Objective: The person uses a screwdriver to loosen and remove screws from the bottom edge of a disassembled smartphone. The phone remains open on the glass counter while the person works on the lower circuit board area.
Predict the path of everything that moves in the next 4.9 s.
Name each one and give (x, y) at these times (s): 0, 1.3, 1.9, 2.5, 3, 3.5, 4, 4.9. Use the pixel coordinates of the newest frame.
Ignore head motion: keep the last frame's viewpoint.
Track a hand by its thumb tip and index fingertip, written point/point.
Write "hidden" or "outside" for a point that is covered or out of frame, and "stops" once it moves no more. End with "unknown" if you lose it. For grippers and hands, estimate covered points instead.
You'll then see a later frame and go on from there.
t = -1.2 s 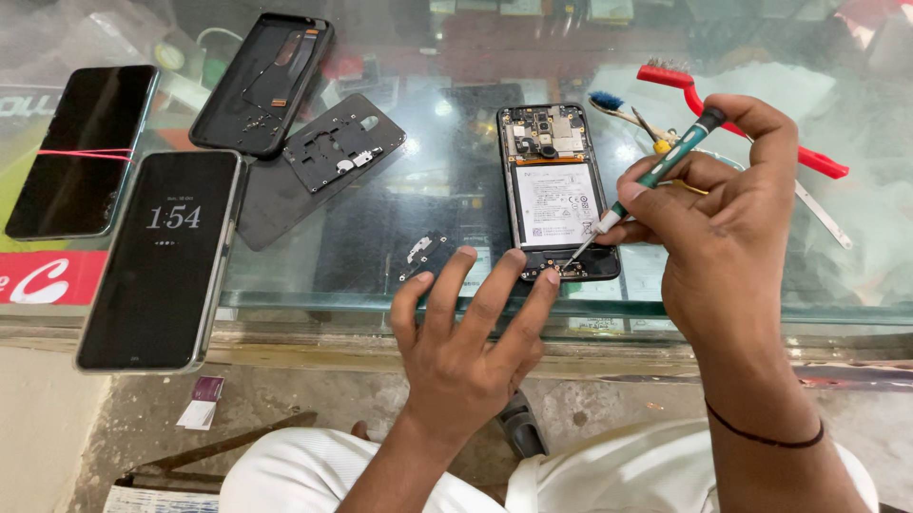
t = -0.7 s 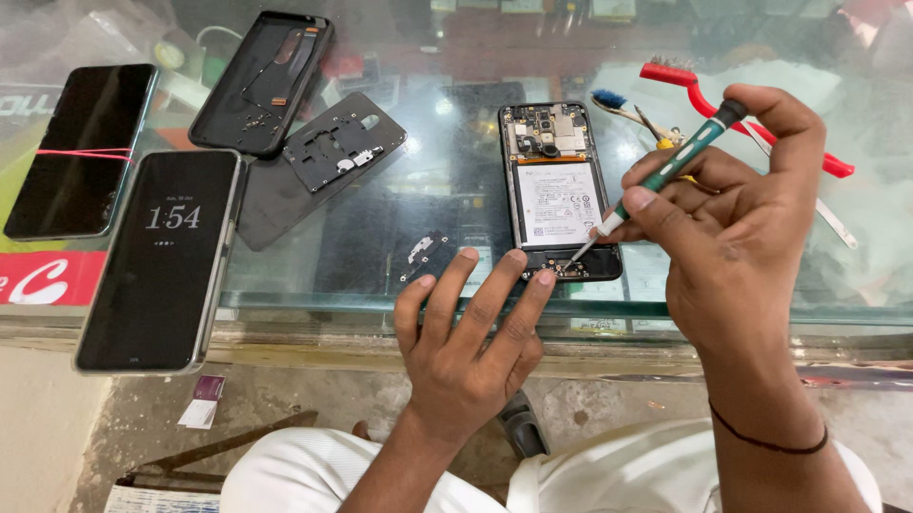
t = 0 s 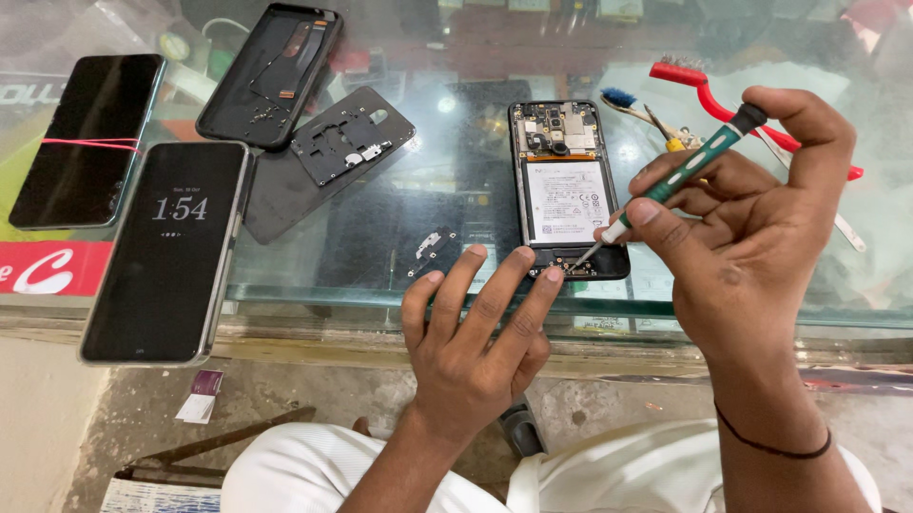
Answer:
green precision screwdriver: (673, 180) (617, 192) (671, 195) (675, 203) (674, 207) (672, 218) (664, 221) (648, 202)
right hand: (635, 200)/(751, 118) (581, 253)/(673, 128) (598, 234)/(755, 145) (597, 240)/(762, 156) (595, 240)/(752, 162) (602, 243)/(755, 176) (597, 255)/(741, 170) (608, 235)/(717, 126)

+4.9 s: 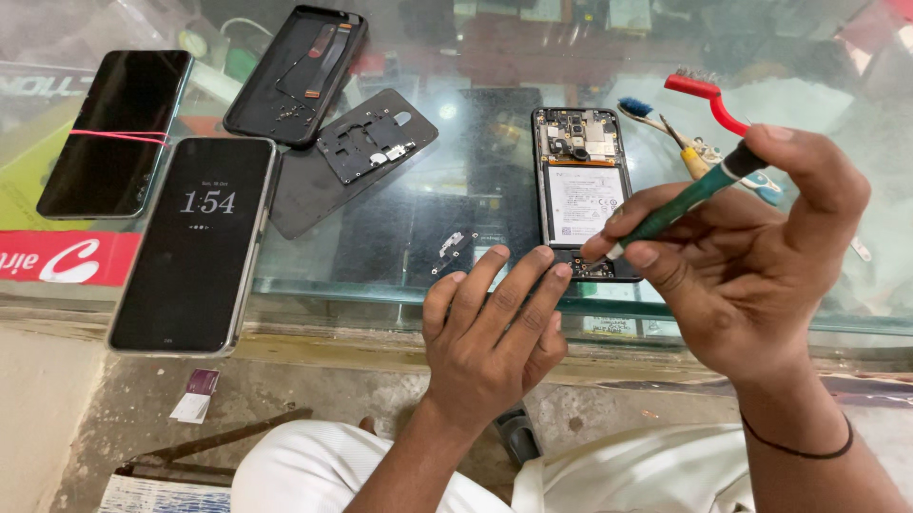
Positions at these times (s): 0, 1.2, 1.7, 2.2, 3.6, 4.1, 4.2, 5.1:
green precision screwdriver: (675, 208) (672, 209) (662, 200) (653, 200) (656, 206) (654, 205) (654, 203) (666, 193)
right hand: (631, 240)/(749, 137) (616, 253)/(746, 155) (620, 244)/(736, 129) (612, 255)/(721, 148) (606, 251)/(731, 142) (601, 255)/(724, 147) (599, 253)/(727, 144) (625, 234)/(738, 130)

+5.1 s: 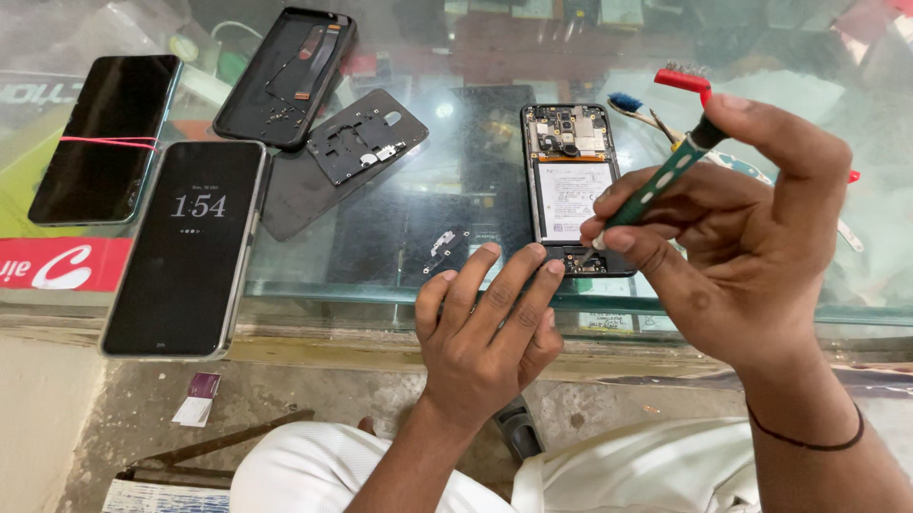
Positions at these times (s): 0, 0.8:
green precision screwdriver: (653, 187) (676, 180)
right hand: (615, 229)/(722, 122) (630, 217)/(756, 124)

